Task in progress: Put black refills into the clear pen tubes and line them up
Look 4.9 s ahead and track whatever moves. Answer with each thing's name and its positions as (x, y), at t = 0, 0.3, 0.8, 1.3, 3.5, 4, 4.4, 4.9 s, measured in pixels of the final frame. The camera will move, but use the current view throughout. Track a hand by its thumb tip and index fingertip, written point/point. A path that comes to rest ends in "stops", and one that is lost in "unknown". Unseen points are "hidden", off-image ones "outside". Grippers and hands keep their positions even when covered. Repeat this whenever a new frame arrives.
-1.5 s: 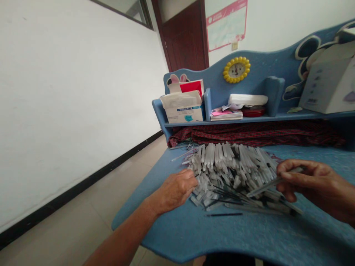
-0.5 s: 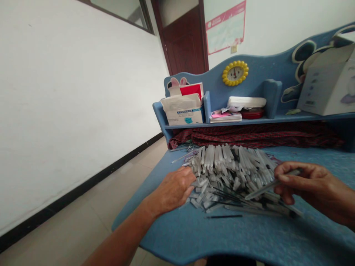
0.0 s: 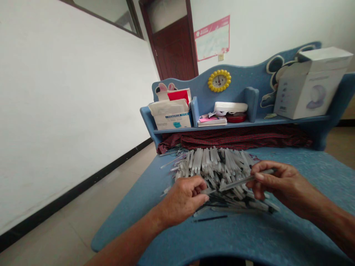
clear pen tube with black refill: (246, 180) (252, 177) (249, 186) (241, 194) hidden hidden (298, 161) (298, 161)
clear pen cap: (207, 191) (218, 190) (222, 189) (224, 194) hidden hidden hidden hidden
left hand: (206, 199)/(206, 198) (218, 199)/(216, 196) (221, 194)/(219, 196) (222, 197)/(218, 199) (191, 174)/(193, 176) (183, 178)/(184, 182) (184, 180)/(184, 185) (186, 180)/(185, 185)
right hand: (253, 177)/(252, 176) (254, 176)/(254, 175) (251, 188)/(253, 187) (245, 199)/(248, 209) unknown

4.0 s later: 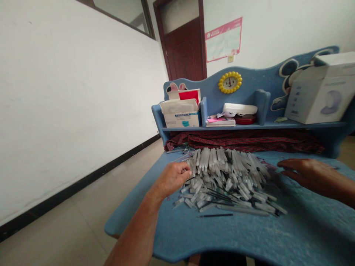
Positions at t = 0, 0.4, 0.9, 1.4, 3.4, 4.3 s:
left hand: (191, 173)/(191, 178) (192, 176)/(191, 180) (193, 176)/(192, 181) (195, 171)/(192, 177) (197, 172)/(194, 173) (200, 173)/(204, 166)
right hand: (283, 171)/(276, 168) (263, 182)/(260, 185) (268, 185)/(265, 192) (269, 187)/(263, 192) (261, 207)/(263, 215) (257, 204)/(259, 213)

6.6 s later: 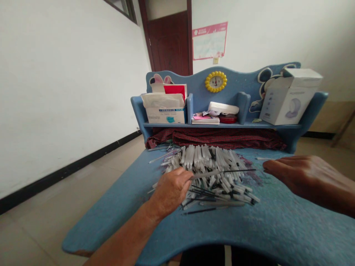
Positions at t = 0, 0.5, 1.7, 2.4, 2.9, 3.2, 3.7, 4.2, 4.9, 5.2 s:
clear pen tube: (200, 176) (201, 181) (197, 178) (196, 177) (199, 180) (205, 187) (208, 189) (207, 191) (208, 193) (208, 194)
small black pen tip: hidden hidden hidden hidden (224, 177) (223, 169) (221, 171) (221, 170) (218, 173) (219, 176)
left hand: (190, 181)/(193, 182) (192, 186)/(196, 187) (200, 188)/(200, 188) (199, 183)/(199, 187) (202, 188)/(200, 194) (206, 196)/(204, 204) (210, 201)/(208, 207) (210, 201)/(208, 208) (212, 203)/(209, 212) (211, 202)/(208, 211)

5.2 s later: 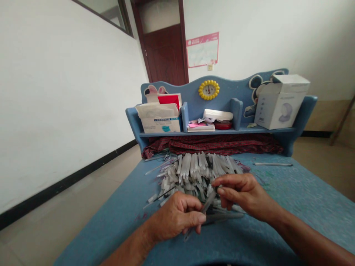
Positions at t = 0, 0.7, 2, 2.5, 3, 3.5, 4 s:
clear pen tube: (205, 208) (208, 207) (209, 209) (211, 207) (211, 204) (215, 189) (200, 177)
left hand: (207, 218)/(205, 227) (208, 221)/(202, 225) (209, 223)/(202, 227) (210, 222)/(202, 225) (203, 214)/(201, 220) (209, 195)/(208, 202) (204, 177)/(203, 178)
right hand: (218, 191)/(212, 188) (220, 190)/(221, 199) (219, 193)/(226, 204) (219, 187)/(233, 205) (217, 191)/(229, 204) (223, 173)/(234, 191) (235, 185)/(240, 191)

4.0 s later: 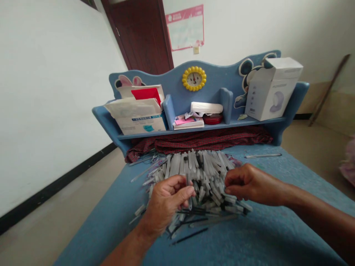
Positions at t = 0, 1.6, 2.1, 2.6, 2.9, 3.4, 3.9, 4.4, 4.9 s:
left hand: (193, 189)/(193, 188) (189, 184)/(189, 185) (189, 185)/(189, 187) (189, 185)/(188, 185) (189, 185)/(187, 183) (188, 184)/(188, 184) (189, 186)/(188, 187) (188, 186)/(188, 189) (187, 183)/(187, 188)

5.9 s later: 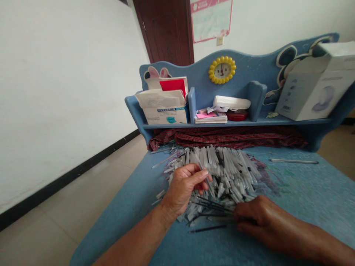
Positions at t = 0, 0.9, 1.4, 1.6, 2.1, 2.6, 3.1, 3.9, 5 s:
clear pen tube: (205, 174) (205, 175) (204, 175) (205, 175) (205, 174) (205, 173) (204, 173) (209, 174) (212, 181)
clear pen cap: hidden hidden hidden hidden hidden hidden (246, 192) (237, 183) (235, 192)
left hand: (209, 172)/(209, 177) (209, 173)/(208, 177) (209, 173)/(209, 177) (209, 172)/(209, 177) (209, 172)/(208, 176) (211, 172)/(209, 174) (210, 172)/(208, 174) (210, 174)/(207, 171) (216, 180)/(214, 180)
right hand: (240, 226)/(248, 234) (236, 230)/(237, 241) (239, 221)/(242, 232) (239, 216)/(243, 226) (247, 188)/(253, 194) (253, 206)/(255, 212) (246, 197)/(247, 197) (243, 184)/(239, 184) (232, 195)/(233, 200)

